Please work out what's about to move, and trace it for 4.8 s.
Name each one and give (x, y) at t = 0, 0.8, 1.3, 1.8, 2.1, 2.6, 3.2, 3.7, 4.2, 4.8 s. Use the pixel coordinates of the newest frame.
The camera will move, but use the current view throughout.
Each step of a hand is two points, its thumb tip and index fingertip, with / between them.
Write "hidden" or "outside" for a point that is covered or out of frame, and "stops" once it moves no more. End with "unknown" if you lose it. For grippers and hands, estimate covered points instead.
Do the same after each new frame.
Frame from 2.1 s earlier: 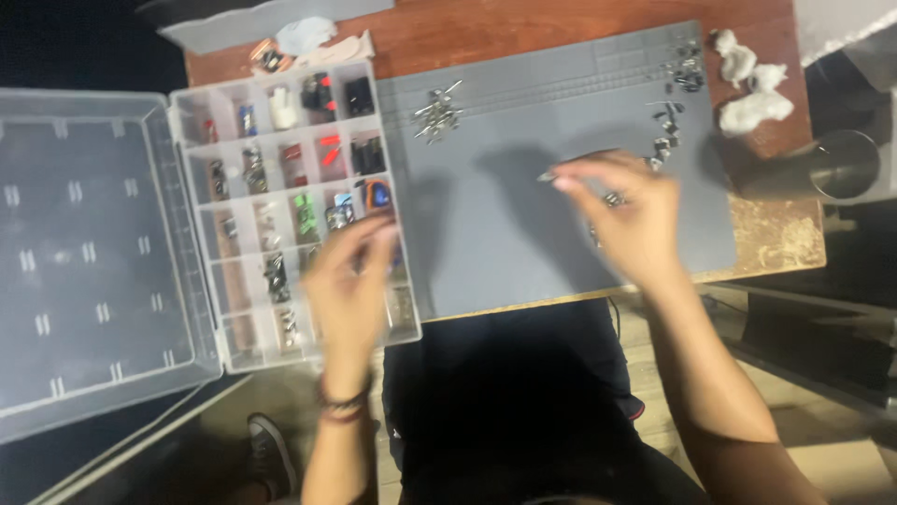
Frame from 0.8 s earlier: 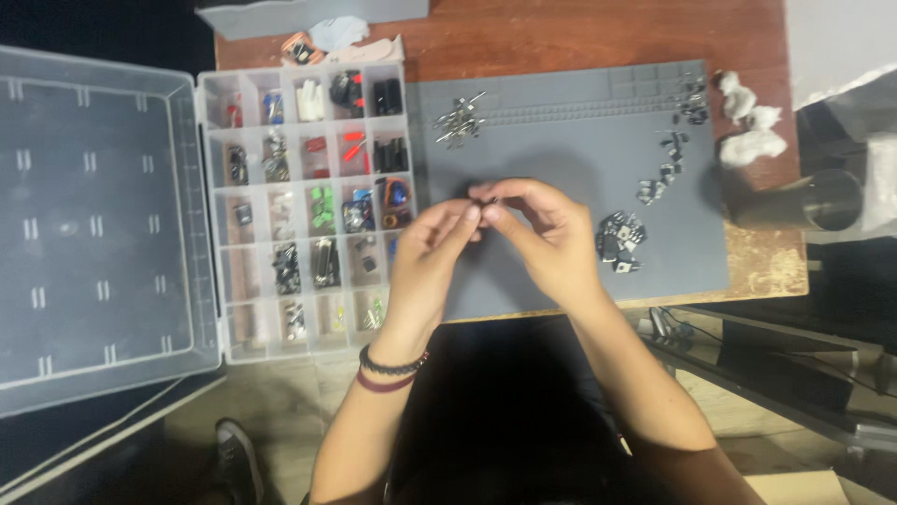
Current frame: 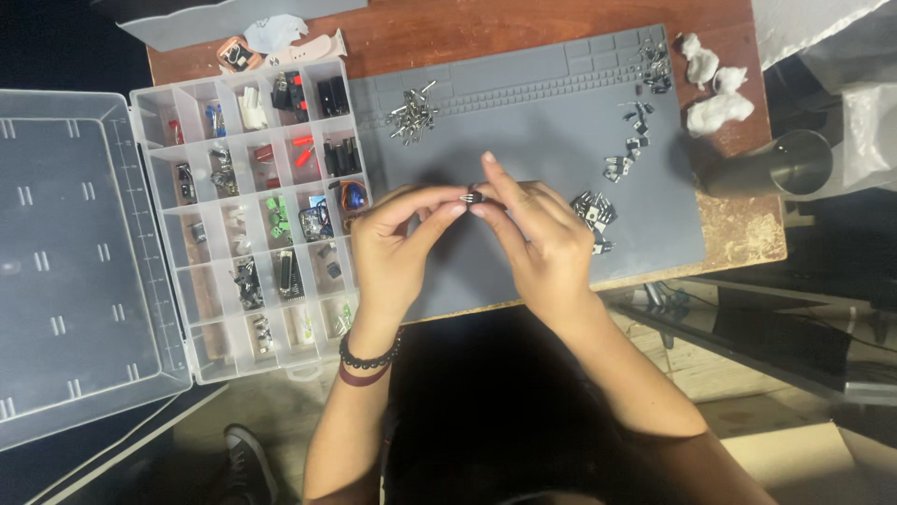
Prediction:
small black transistor with metal legs: (472, 198) (456, 207) (458, 209) (423, 228) hidden hidden hidden hidden hidden hidden
small black transistor with metal legs: hidden hidden hidden hidden hidden hidden hidden hidden (473, 210) (453, 231)
left hand: (467, 205)/(463, 188) (441, 200)/(453, 200) (442, 209)/(453, 209) (415, 228)/(412, 227) (290, 259)/(285, 259) (252, 286)/(242, 280) (340, 243)/(333, 237) (489, 207)/(491, 189) (467, 217)/(471, 207) (445, 230)/(447, 230)
right hand: (478, 202)/(486, 157) (464, 207)/(465, 202) (471, 196)/(464, 208) (426, 220)/(431, 222) (466, 202)/(463, 186) (647, 161)/(645, 159) (640, 156)/(641, 134) (610, 161)/(614, 143) (476, 210)/(481, 200) (458, 234)/(456, 230)

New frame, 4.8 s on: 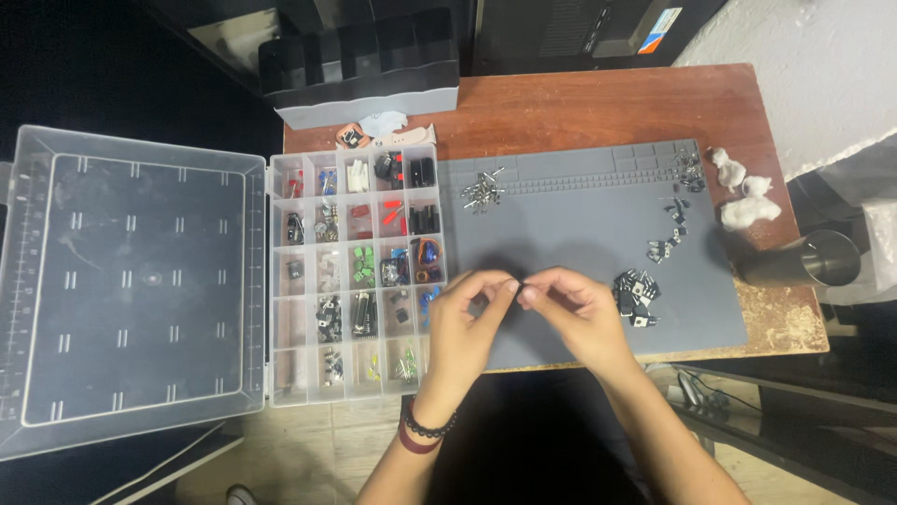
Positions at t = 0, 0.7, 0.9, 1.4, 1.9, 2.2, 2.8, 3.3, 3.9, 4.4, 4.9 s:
small black transistor with metal legs: (520, 288) (534, 289) (529, 290) (547, 287) (542, 284) (531, 278) (519, 278) (515, 284) hidden hidden hidden
left hand: (517, 285)/(518, 285) (527, 282)/(530, 280) (523, 277)/(530, 280) (548, 292)/(542, 281) (537, 285)/(536, 286) (527, 279)/(524, 276) (509, 278)/(514, 275) (512, 291)/(510, 284) (336, 308)/(331, 302) (379, 303)/(371, 298) (496, 317)/(493, 307)
right hand: (522, 291)/(520, 289) (543, 288)/(529, 296) (540, 290)/(527, 293) (547, 284)/(539, 291) (545, 283)/(532, 316) (539, 274)/(529, 312) (537, 268)/(522, 308) (524, 276)/(511, 318) (579, 267)/(575, 297) (685, 262)/(689, 256) (656, 266)/(671, 244)

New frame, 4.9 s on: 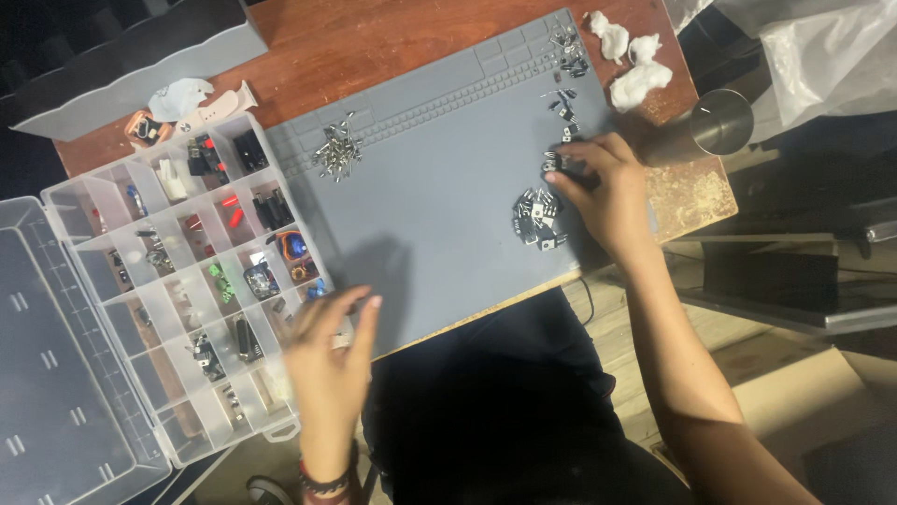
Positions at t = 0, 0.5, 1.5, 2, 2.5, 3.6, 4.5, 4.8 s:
small black transistor with metal legs: hidden (553, 163) (399, 247) (396, 244) (404, 251) (387, 228) (403, 218) (404, 223)
left hand: (373, 304)/(369, 292) (423, 280)/(423, 270) (385, 261)/(393, 251) (388, 251)/(406, 251) (394, 256)/(410, 257) (382, 235)/(383, 222) (396, 229)/(394, 225) (396, 233)/(394, 228)
right hand: (547, 177)/(556, 149) (549, 171)/(561, 160) (414, 225)/(407, 234) (413, 223)/(397, 236) (412, 232)/(395, 242) (399, 226)/(387, 223) (414, 214)/(411, 217) (415, 217)/(414, 223)

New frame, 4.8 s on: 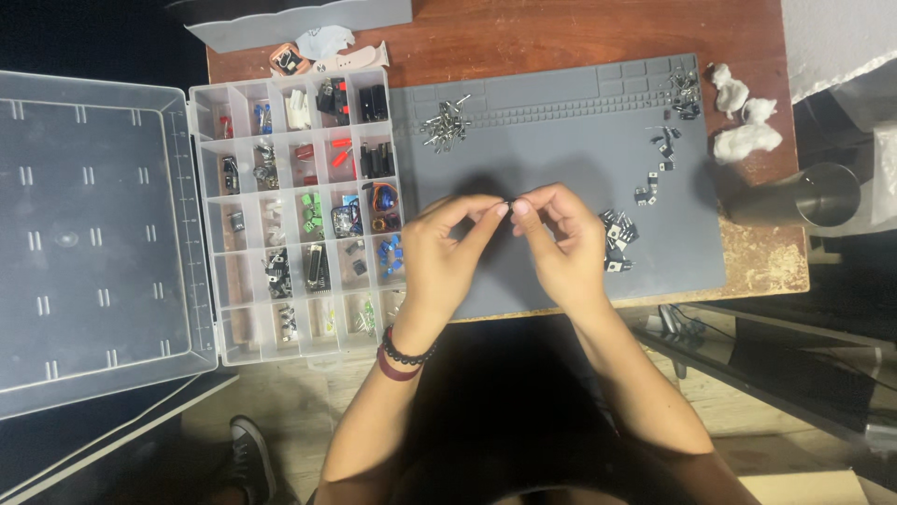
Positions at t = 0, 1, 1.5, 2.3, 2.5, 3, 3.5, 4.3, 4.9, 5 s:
small black transistor with metal legs: (510, 203) (514, 233) (450, 244) hidden hidden hidden hidden hidden hidden hidden
small black transistor with metal legs: hidden hidden hidden hidden hidden (652, 193) (514, 210) (475, 207) (482, 210) (486, 207)
left hand: (504, 209)/(503, 204) (507, 236)/(508, 229) (430, 231)/(438, 233) (280, 264)/(268, 254) (280, 263)/(260, 252) (369, 238)/(365, 233) (508, 220)/(515, 200) (469, 204)/(474, 200) (474, 206)/(481, 203) (476, 202)/(483, 200)
right hand: (519, 201)/(515, 207) (520, 235)/(521, 224) (541, 232)/(553, 229) (670, 213)/(689, 215) (678, 214)/(683, 209) (644, 203)/(659, 182) (513, 215)/(520, 204) (482, 209)/(479, 207) (488, 211)/(483, 210) (491, 210)/(486, 207)

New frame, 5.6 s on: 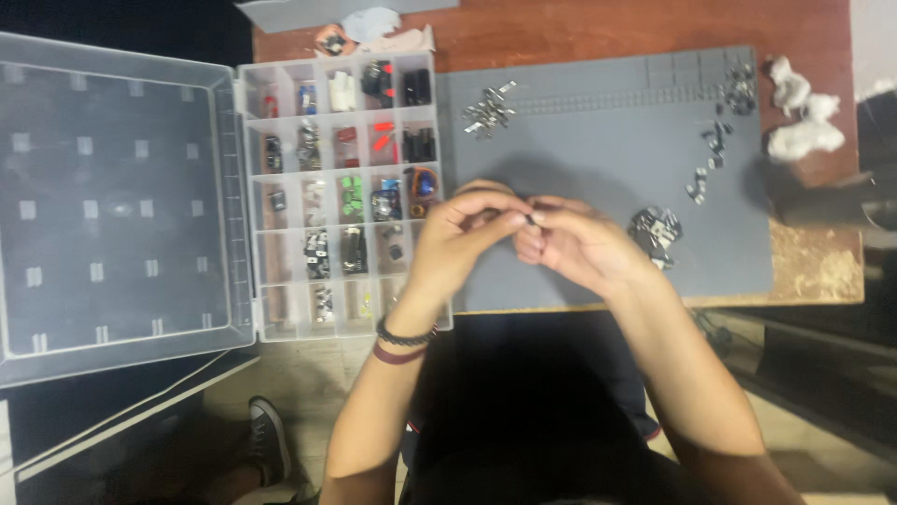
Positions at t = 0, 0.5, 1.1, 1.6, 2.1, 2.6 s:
small black transistor with metal legs: (531, 220) (494, 222) (472, 233) hidden hidden hidden
left hand: (525, 216)/(529, 203) (481, 227)/(480, 210) (469, 233)/(465, 226) (304, 260)/(306, 261) (355, 239)/(347, 223) (546, 272)/(548, 261)
right hand: (532, 218)/(522, 218) (505, 224)/(504, 236) (476, 231)/(482, 242) (573, 224)/(573, 217) (724, 202)/(729, 183) (706, 198)/(720, 160)

